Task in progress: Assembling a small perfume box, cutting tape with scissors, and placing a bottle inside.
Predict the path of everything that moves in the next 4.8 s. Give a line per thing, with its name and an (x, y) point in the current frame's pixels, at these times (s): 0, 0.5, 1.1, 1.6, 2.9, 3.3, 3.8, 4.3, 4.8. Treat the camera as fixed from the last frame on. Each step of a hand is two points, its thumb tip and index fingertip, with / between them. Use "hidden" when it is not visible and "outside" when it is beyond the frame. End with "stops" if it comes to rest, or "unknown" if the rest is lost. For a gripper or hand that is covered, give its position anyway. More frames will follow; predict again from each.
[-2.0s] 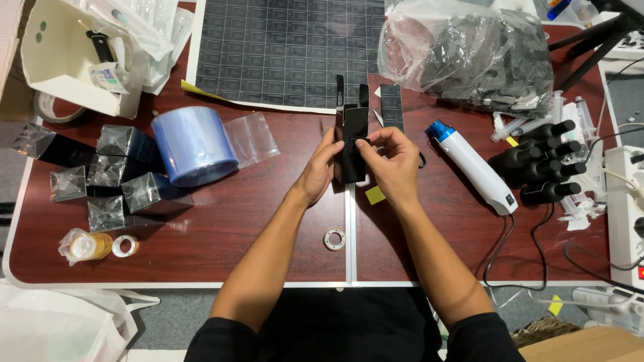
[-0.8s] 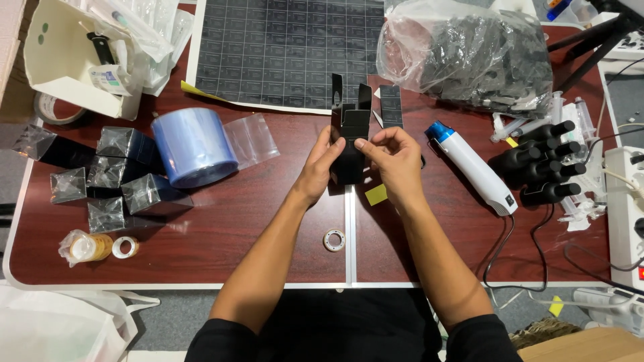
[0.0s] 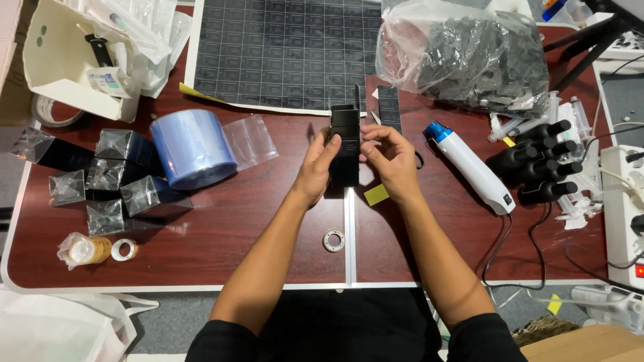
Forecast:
small black perfume box: (345, 147) (350, 137) (348, 126) (334, 121) (345, 129) (347, 130) (352, 123) (354, 132) (356, 140)
black perfume bottle: (512, 159) (512, 159) (512, 159) hidden (455, 121) (424, 123) (434, 114) (411, 128) (375, 137)
left hand: (339, 138)/(351, 127) (351, 147)/(349, 122) (349, 150)/(329, 120) (333, 135)/(317, 111) (347, 149)/(332, 116) (349, 149)/(332, 116) (357, 158)/(335, 121) (351, 156)/(334, 122) (351, 157)/(334, 126)
right hand: (360, 144)/(365, 139) (361, 151)/(383, 123) (363, 149)/(371, 128) (503, 127)/(518, 118) (459, 126)/(490, 103) (418, 132)/(460, 117) (433, 126)/(473, 120) (396, 142)/(428, 124) (389, 144)/(393, 140)

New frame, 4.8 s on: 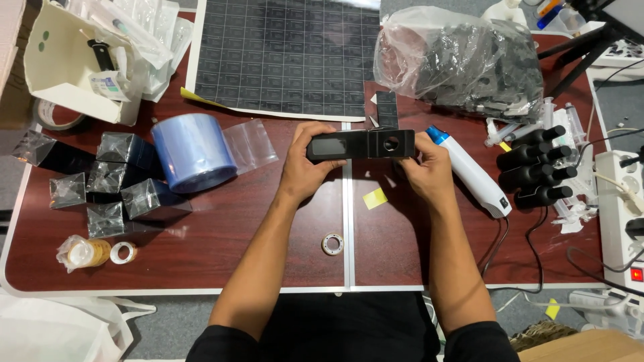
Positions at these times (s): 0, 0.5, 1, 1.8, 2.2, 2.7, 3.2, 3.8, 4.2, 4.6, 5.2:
small black perfume box: (354, 146) (358, 151) (362, 159) (359, 140) (359, 143) (355, 149) (358, 147) (359, 149) (365, 148) (362, 148) (359, 147)
black perfume bottle: (373, 143) (342, 151) (340, 157) (335, 150) (339, 157) hidden hidden hidden hidden hidden hidden
left hand: (349, 162)/(332, 131) (352, 166)/(335, 134) (354, 177)/(337, 146) (354, 165)/(326, 137) (357, 172)/(335, 140) (365, 169)/(353, 131) (351, 155)/(347, 135) (351, 157)/(352, 141) (360, 165)/(357, 140) stops
right hand: (387, 150)/(391, 145) (383, 153)/(388, 157) (382, 167)/(389, 172) (399, 139)/(397, 134) (385, 146)/(417, 111) (378, 147)/(389, 149) (373, 157)/(376, 140) (366, 158)/(382, 130) (373, 151)/(384, 137) (373, 148)/(379, 131) (372, 135)/(369, 137)

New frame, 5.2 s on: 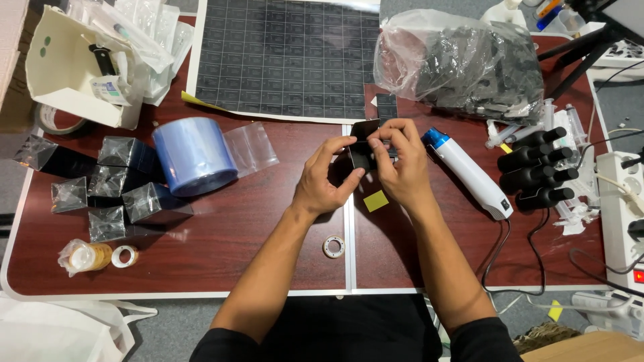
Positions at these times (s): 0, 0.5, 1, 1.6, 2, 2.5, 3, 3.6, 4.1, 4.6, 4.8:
small black perfume box: (360, 150) (354, 149) (358, 133) (358, 131) (355, 134) (352, 133) (350, 130) (351, 135) stops
left hand: (361, 169)/(354, 140) (359, 171)/(353, 142) (349, 155)/(361, 149) (355, 152)/(354, 132) (353, 152)/(354, 139) (354, 152)/(351, 136) (355, 151)/(349, 135) (352, 148)/(350, 143) (357, 156)/(350, 143) (355, 153)/(349, 145) (353, 152)/(346, 142)
right hand: (373, 138)/(370, 139) (363, 137)/(362, 139) (368, 128)/(366, 122) (369, 127)/(367, 116) (368, 131)/(362, 123) (362, 129)/(359, 121) (364, 123)/(357, 119) (368, 139)/(356, 137) (364, 156)/(360, 137) stops

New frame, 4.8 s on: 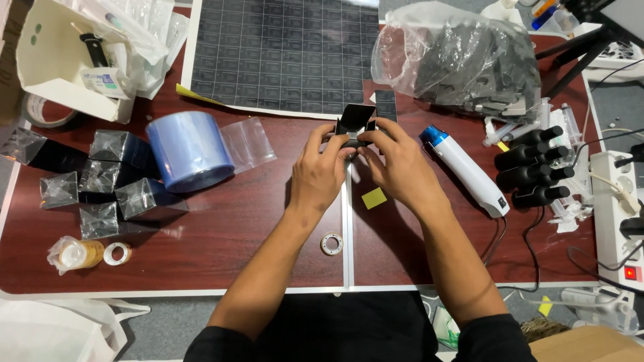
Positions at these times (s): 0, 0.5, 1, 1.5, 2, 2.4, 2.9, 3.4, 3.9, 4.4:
left hand: (353, 149)/(346, 139) (356, 150)/(348, 146) (354, 149)/(350, 141) (356, 150)/(353, 138) (349, 150)/(347, 152) (351, 150)/(347, 142) (355, 147)/(356, 139) (348, 148)/(356, 134) (347, 146)/(351, 131) (350, 145)/(348, 137)
right hand: (365, 149)/(361, 138) (363, 150)/(361, 144) (364, 148)/(357, 128) (363, 154)/(358, 130) (361, 160)/(352, 134) (360, 157)/(353, 128) (366, 153)/(363, 140) (356, 151)/(359, 130) (351, 146)/(354, 125) (370, 126)/(358, 133)

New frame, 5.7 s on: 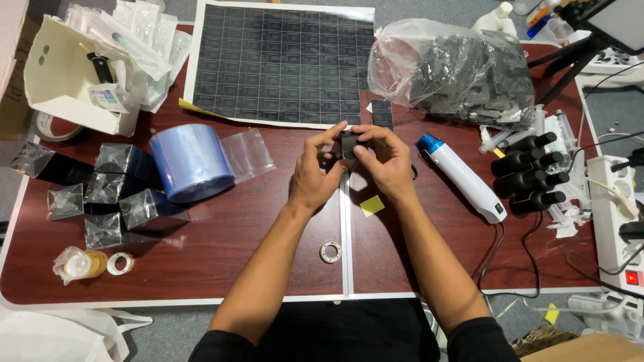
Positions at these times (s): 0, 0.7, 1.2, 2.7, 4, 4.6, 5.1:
left hand: (355, 158)/(335, 146) (352, 155)/(352, 133) (347, 150)/(354, 147) (337, 147)/(347, 143) (341, 154)/(347, 150) (344, 152)/(348, 148) (359, 165)/(336, 147)
right hand: (355, 146)/(359, 139) (354, 151)/(360, 135) (355, 150)/(356, 144) stops

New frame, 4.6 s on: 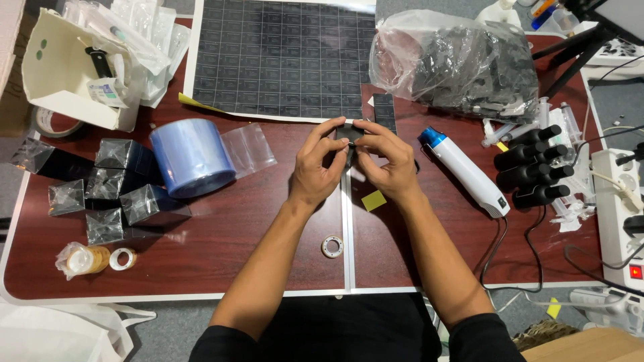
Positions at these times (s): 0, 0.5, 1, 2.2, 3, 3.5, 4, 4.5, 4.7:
left hand: (345, 146)/(349, 142) (360, 159)/(336, 141) (359, 147)/(342, 145) (354, 152)/(342, 142) (355, 153)/(342, 137) (357, 149)/(353, 142) (354, 148)/(356, 142) stops
right hand: (359, 148)/(354, 144) (362, 145)/(356, 142) (355, 140)/(353, 141) (361, 145)/(356, 142) (367, 136)/(362, 128) (369, 133)/(369, 125) (367, 134)/(367, 128) (363, 134)/(363, 129) (362, 136)/(357, 131)

